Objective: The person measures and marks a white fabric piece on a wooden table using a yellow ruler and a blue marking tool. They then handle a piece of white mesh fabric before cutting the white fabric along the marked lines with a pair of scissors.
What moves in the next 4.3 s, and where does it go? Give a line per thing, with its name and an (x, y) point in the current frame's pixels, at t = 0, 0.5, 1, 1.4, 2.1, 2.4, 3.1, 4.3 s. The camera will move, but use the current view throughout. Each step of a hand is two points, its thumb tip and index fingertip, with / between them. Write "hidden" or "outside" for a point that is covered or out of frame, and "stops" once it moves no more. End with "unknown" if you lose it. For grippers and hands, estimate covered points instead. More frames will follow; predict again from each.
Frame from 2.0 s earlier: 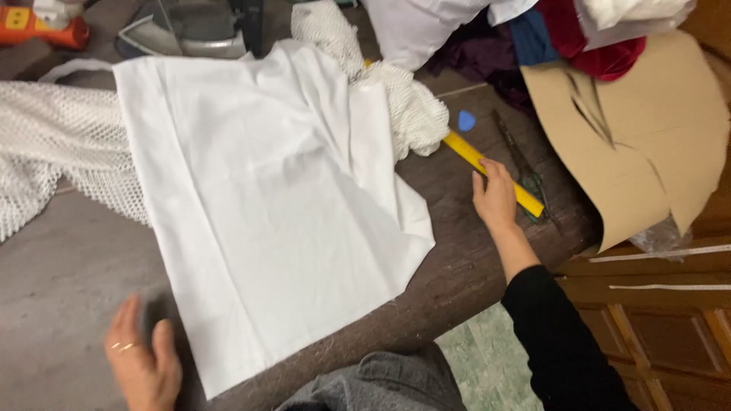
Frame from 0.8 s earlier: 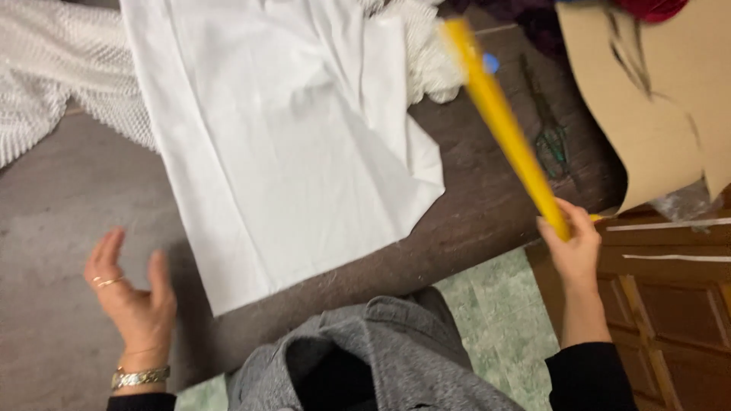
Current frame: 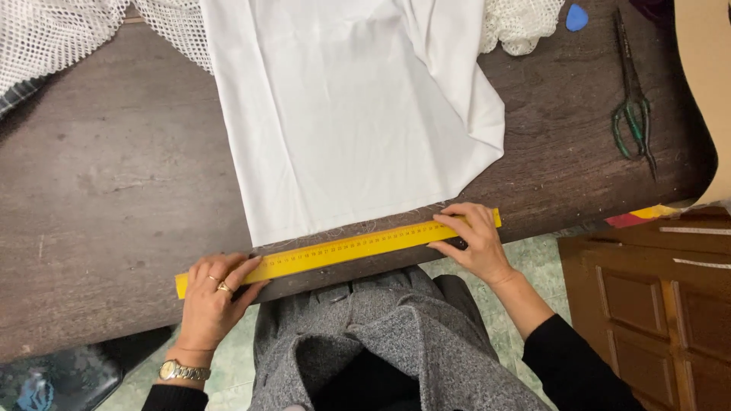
right hand: (429, 244)/(435, 215) (429, 235)/(438, 202) (429, 232)/(433, 203) (432, 229)/(430, 204) (430, 230)/(428, 206) (450, 203)/(442, 188) (434, 177)/(421, 170) (441, 194)/(443, 190)

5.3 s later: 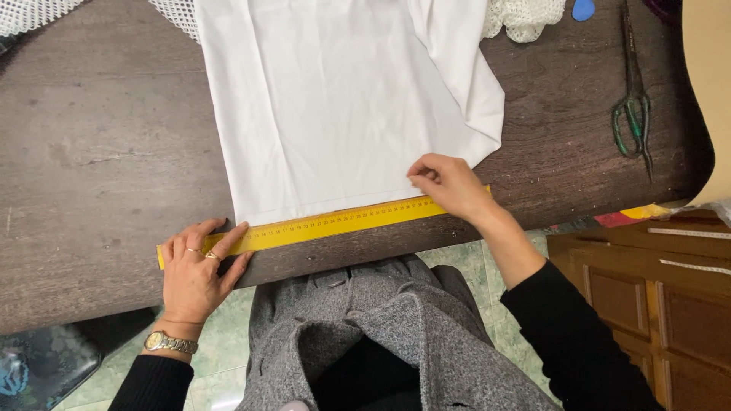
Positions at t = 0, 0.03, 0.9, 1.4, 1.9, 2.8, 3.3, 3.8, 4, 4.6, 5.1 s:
left hand: (247, 253)/(244, 228) (247, 253)/(244, 228) (246, 253)/(244, 228) (245, 254)/(245, 229) (245, 255)/(244, 227) (246, 255)/(230, 224) (244, 255)/(242, 228) stops
right hand: (413, 182)/(408, 177) (408, 183)/(403, 179) (382, 176)/(373, 178) (337, 190)/(329, 194) (316, 196)/(310, 202) (251, 212)/(242, 218) (314, 183)/(307, 190) (329, 192)/(322, 197) (340, 191)/(334, 197) (374, 183)/(367, 187) (348, 189)/(341, 192)

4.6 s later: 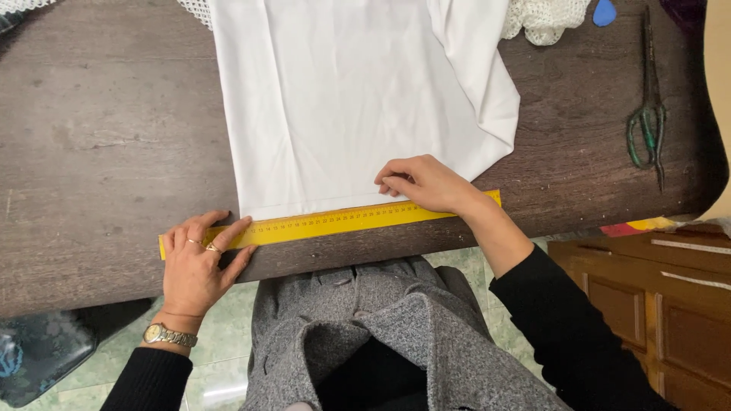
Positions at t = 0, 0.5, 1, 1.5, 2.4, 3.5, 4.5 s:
left hand: (249, 247)/(247, 222) (249, 248)/(247, 223) (249, 248)/(248, 223) (251, 247)/(245, 219) (326, 153)/(314, 109) (236, 160)/(207, 132) (152, 247)/(147, 256)
right hand: (385, 182)/(377, 186) (359, 187)/(350, 190) (413, 176)/(405, 181) (471, 155)/(462, 157) (494, 127)/(489, 111) (516, 158)/(508, 161) (500, 204)/(501, 208)

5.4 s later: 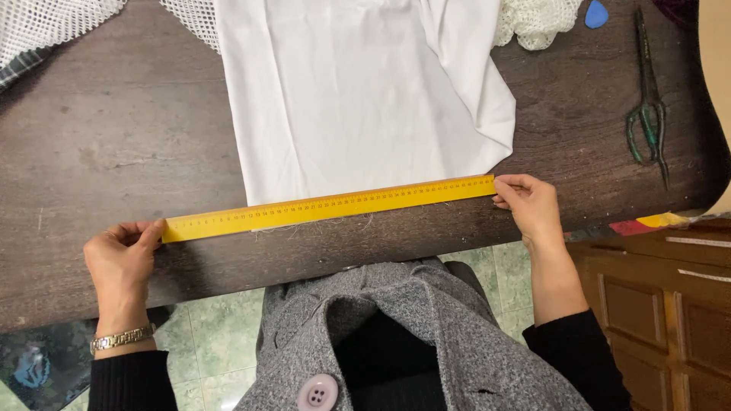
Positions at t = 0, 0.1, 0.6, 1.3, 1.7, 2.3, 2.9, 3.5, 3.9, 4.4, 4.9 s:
blue tailor's chalk: (596, 15) (596, 15) (596, 15) (596, 15) (596, 15) (596, 15) (596, 15) (597, 10) (618, 3) (367, 103) (252, 198)
left hand: (161, 221)/(158, 229) (161, 221)/(159, 230) (163, 222)/(160, 233) (166, 222)/(159, 234) (165, 221)/(158, 235) (222, 228)/(216, 228) (299, 242)/(299, 223) (271, 211)/(274, 194) (273, 207)/(273, 188) (285, 239)/(274, 218) (314, 244)/(292, 217)
right hand: (496, 183)/(496, 180) (496, 183)/(497, 179) (497, 179)/(496, 177) (498, 178)/(496, 176) (496, 178)/(495, 177) (539, 156)/(534, 153) (585, 47)/(579, 50) (600, 4)/(614, 14) (611, 7)/(615, 15) (373, 106)/(378, 91) (255, 198)/(253, 188)

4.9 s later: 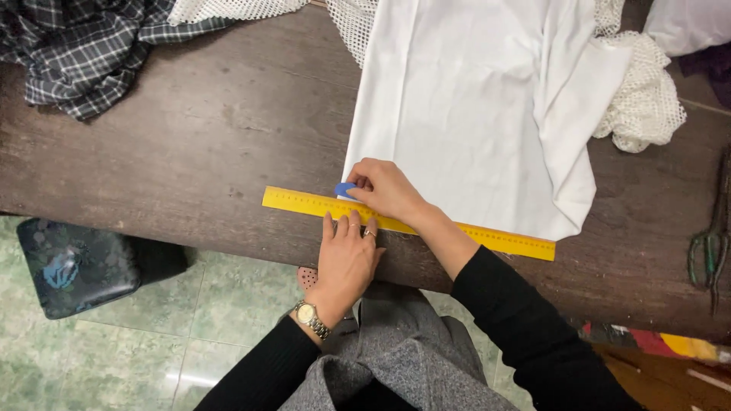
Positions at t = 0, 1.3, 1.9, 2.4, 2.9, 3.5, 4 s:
blue tailor's chalk: (345, 191) (442, 214) (453, 215) (508, 225) (567, 246) (574, 255) (582, 254)
left hand: (381, 249)/(370, 219) (406, 286)/(412, 229) (450, 284)/(458, 241) (457, 282)/(469, 238) (380, 211)/(366, 197) (245, 193)/(238, 204) (249, 184)/(244, 196)
right hand: (350, 192)/(350, 183) (451, 217)/(449, 213) (461, 216)/(459, 214) (518, 226)/(514, 223) (570, 248)/(572, 244) (579, 257)/(574, 254) (588, 255)/(584, 252)

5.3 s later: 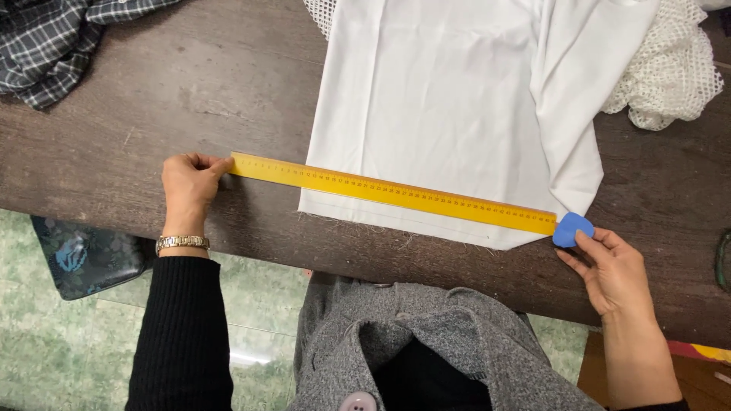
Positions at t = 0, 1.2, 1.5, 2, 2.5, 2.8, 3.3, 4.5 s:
yellow ruler: (391, 193) (284, 127) (356, 80) (423, 197) (388, 188) (385, 193) stops
blue tailor's chalk: (572, 231) (522, 224) (562, 165) (612, 181) (583, 214) (569, 226) stops
left hand: (230, 161)/(223, 170) (238, 89)/(230, 91) (353, 109)/(347, 128) (287, 201)/(297, 196) (235, 162)/(220, 155) (230, 159)/(219, 159) (230, 156)/(221, 161) (232, 155)/(223, 164)
right hand: (580, 233)/(584, 232) (540, 225)/(526, 213) (567, 173)/(569, 162) (612, 189)/(615, 184) (588, 218)/(593, 222) (574, 229)/(581, 231) stops

